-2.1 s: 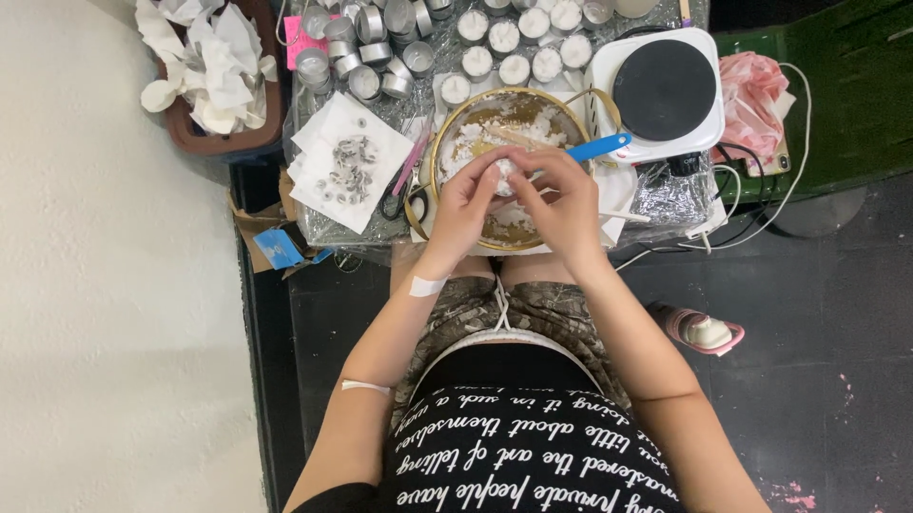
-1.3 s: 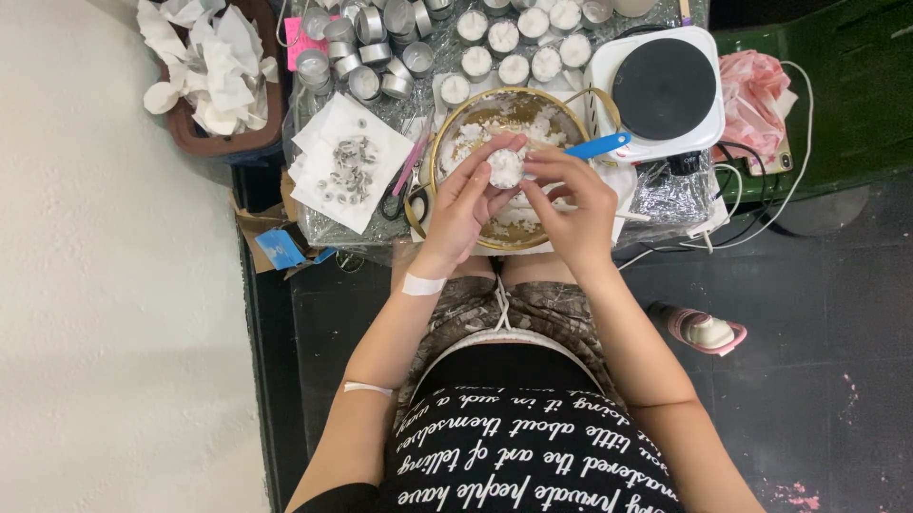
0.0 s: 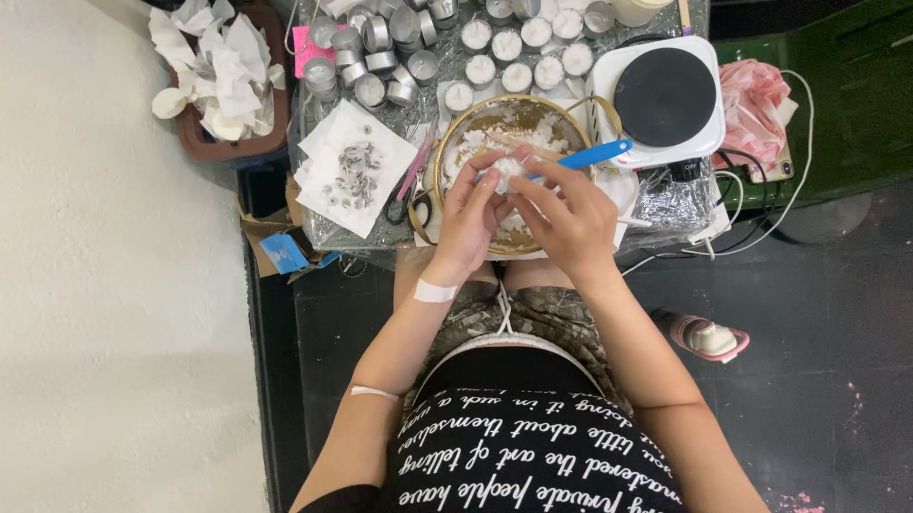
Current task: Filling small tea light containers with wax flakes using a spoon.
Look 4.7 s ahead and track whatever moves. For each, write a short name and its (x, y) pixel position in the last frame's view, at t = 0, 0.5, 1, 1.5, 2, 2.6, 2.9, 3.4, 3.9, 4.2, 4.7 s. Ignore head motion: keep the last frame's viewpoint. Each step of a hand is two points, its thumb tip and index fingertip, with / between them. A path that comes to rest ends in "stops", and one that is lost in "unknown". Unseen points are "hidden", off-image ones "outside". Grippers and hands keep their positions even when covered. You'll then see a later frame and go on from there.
wax-filled metal tea light cup: (508, 174) (505, 181) (511, 182) (528, 176) (509, 194) (460, 50) (455, 58) stops
left hand: (492, 174)/(501, 154) (502, 192)/(499, 160) (492, 179)/(506, 158) (487, 198)/(493, 189) (516, 215)/(501, 174) (453, 73)/(451, 36) (449, 71)/(439, 28) (570, 238)/(563, 153) (485, 153)/(537, 130) (467, 178)/(519, 155) (417, 125)/(395, 95)
right hand: (516, 196)/(517, 178) (514, 201)/(520, 179) (514, 205)/(523, 154) (528, 198)/(536, 158) (530, 211)/(529, 166) (553, 185)/(535, 172) (571, 154)/(544, 136) (615, 131)/(540, 139) (540, 161)/(553, 99) (504, 208)/(500, 146) (561, 205)/(539, 169)

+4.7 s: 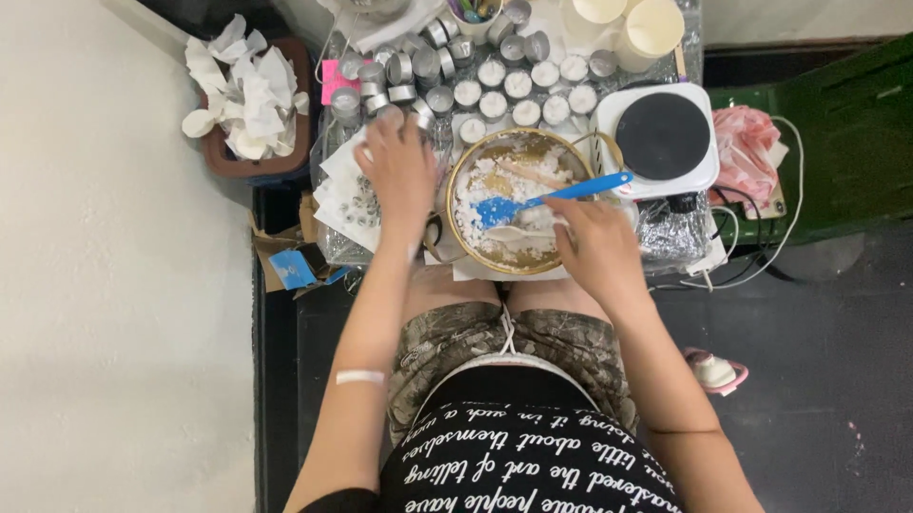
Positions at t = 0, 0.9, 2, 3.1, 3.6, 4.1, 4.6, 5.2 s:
metal tea light cup: (419, 120) (426, 131) (422, 141) (527, 201) (533, 197) (537, 199) (527, 194) (521, 194)
white plastic spoon: (544, 231) (591, 195) (525, 236) (568, 198) (574, 198) (576, 205) (575, 194) (596, 195)
left hand: (429, 148)/(410, 119) (424, 146)/(412, 122) (434, 158)/(414, 132) (532, 228)/(517, 189) (537, 223)/(520, 184) (540, 225)/(528, 186) (534, 219)/(515, 177) (526, 220)/(511, 181)
right hand: (563, 228)/(543, 193) (615, 206)/(606, 196) (536, 242)/(530, 238) (582, 217)/(581, 202) (588, 212)/(588, 195) (590, 215)/(592, 203) (595, 211)/(587, 190) (616, 214)/(596, 195)

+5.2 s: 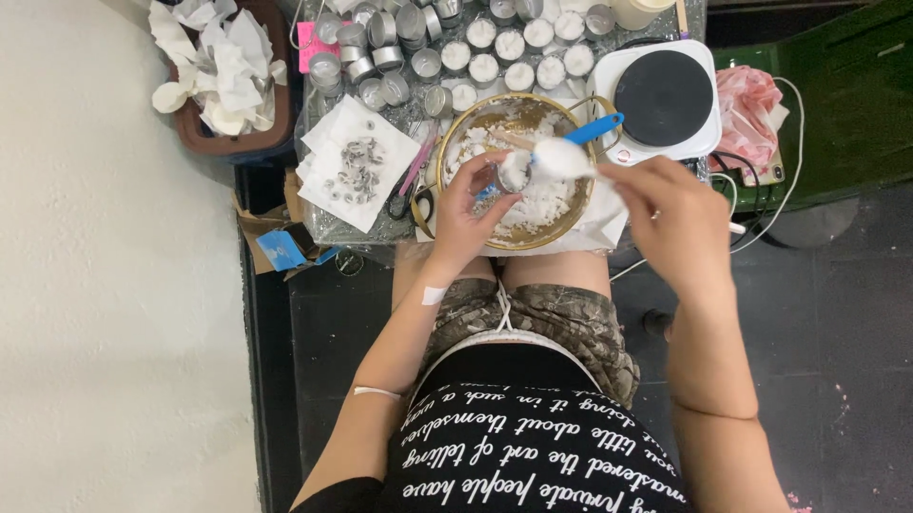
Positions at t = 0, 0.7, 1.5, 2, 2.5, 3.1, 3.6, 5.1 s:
metal tea light cup: (514, 172) (512, 175) (507, 189) (503, 184) (506, 186) (505, 183) (499, 184) (515, 179)
white plastic spoon: (593, 170) (560, 184) (554, 190) (554, 205) (559, 201) (554, 206) (539, 208) (500, 206)
left hand: (519, 197)/(503, 157) (514, 199)/(503, 156) (484, 182)/(515, 163) (506, 204)/(502, 160) (512, 210)/(499, 159) (513, 207)/(496, 173) (517, 196)/(480, 185) (511, 203)/(494, 196)
right hand: (614, 190)/(594, 170) (585, 205)/(563, 182) (608, 210)/(554, 186) (590, 228)/(556, 203) (598, 227)/(564, 198) (588, 223)/(558, 201) (581, 241)/(543, 205) (518, 212)/(515, 158)

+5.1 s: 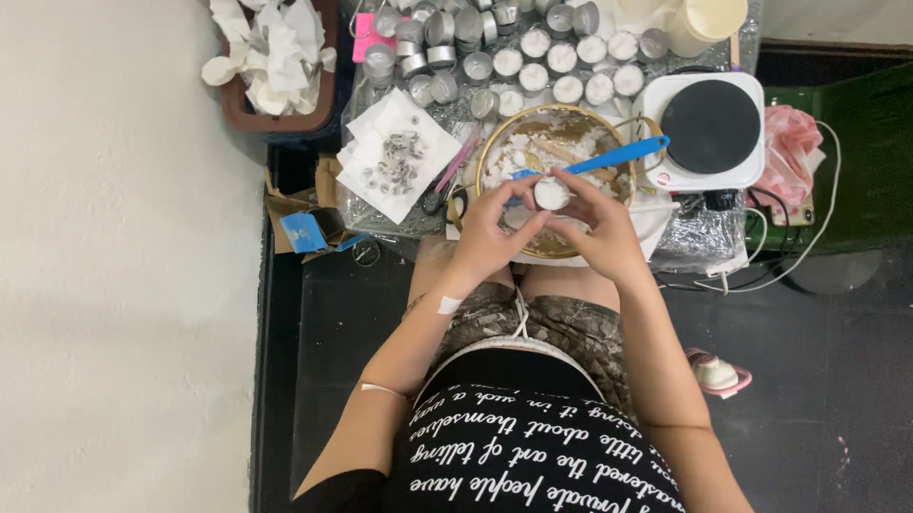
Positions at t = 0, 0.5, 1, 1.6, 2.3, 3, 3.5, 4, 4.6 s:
metal tea light cup: (551, 194) (587, 195) (554, 203) (549, 207) (548, 210) (551, 211) (560, 207) stops
small candle wick with metal base: hidden hidden hidden hidden hidden (409, 127) (542, 184) (565, 202) (564, 202)
left hand: (545, 217)/(528, 208) (515, 216)/(532, 184) (401, 138)/(395, 138) (395, 130)/(397, 130) (413, 144)/(415, 142) (408, 126)/(403, 115) (536, 188)/(537, 197) (562, 206)/(564, 197) (559, 206)/(554, 203)
right hand: (549, 226)/(553, 173) (577, 211)/(600, 173) (547, 226)/(562, 185) (545, 229)/(555, 189) (547, 232)/(556, 192) (547, 233)/(558, 193) (552, 228)/(569, 188) (552, 230)/(570, 189) (551, 229)/(569, 197)

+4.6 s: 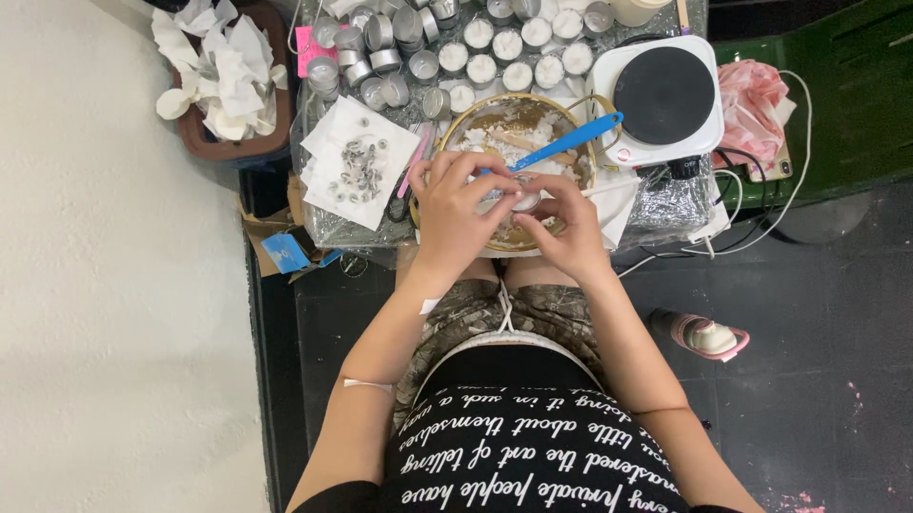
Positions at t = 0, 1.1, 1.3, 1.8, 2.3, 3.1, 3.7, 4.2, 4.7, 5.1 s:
left hand: (517, 195)/(511, 193) (526, 188)/(526, 181) (528, 195)/(528, 191) (533, 196)/(532, 194) (532, 197)/(529, 191) (534, 197)/(527, 192) (531, 196)/(527, 181) (518, 205)/(519, 199) (519, 202)/(521, 191) (527, 211)/(523, 166)
right hand: (519, 218)/(531, 184) (526, 217)/(552, 169) (525, 216)/(548, 173) (525, 216)/(545, 175) (526, 216)/(550, 176) (523, 218)/(544, 179) (522, 219)/(541, 180) (519, 223)/(537, 182) (525, 219)/(545, 180) (530, 207)/(545, 169)

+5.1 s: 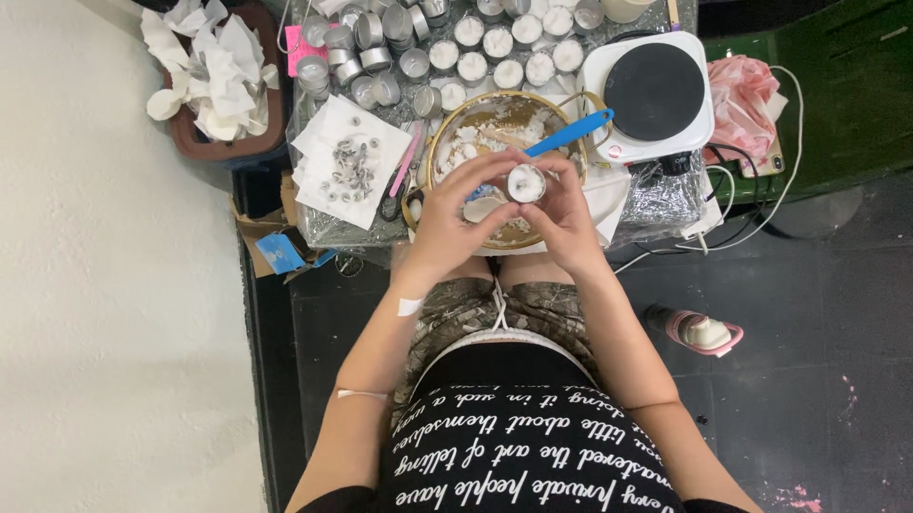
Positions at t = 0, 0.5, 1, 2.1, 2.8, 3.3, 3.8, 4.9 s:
metal tea light cup: (526, 184) (516, 194) (503, 194) (422, 169) (430, 171) (441, 173) (491, 150) (514, 147)
white plastic spoon: (592, 184) (592, 184) (592, 184) (514, 134) (475, 151) (489, 142) (533, 129) (568, 144)
small candle wick with metal base: (524, 184) (514, 193) (503, 191) (422, 169) (430, 169) (441, 173) (491, 150) (512, 146)
left hand: (518, 210)/(513, 163) (502, 206)/(514, 172) (523, 231)/(507, 163) (436, 177)/(409, 153) (443, 175)/(413, 150) (463, 188)/(426, 167) (506, 172)/(479, 137) (528, 170)/(503, 125)
right hand: (522, 205)/(536, 166) (525, 202)/(521, 186) (513, 191)/(510, 182) (530, 132)/(536, 135) (493, 162)/(487, 152) (502, 147)/(494, 138) (549, 134)/(545, 119) (585, 152)/(579, 132)

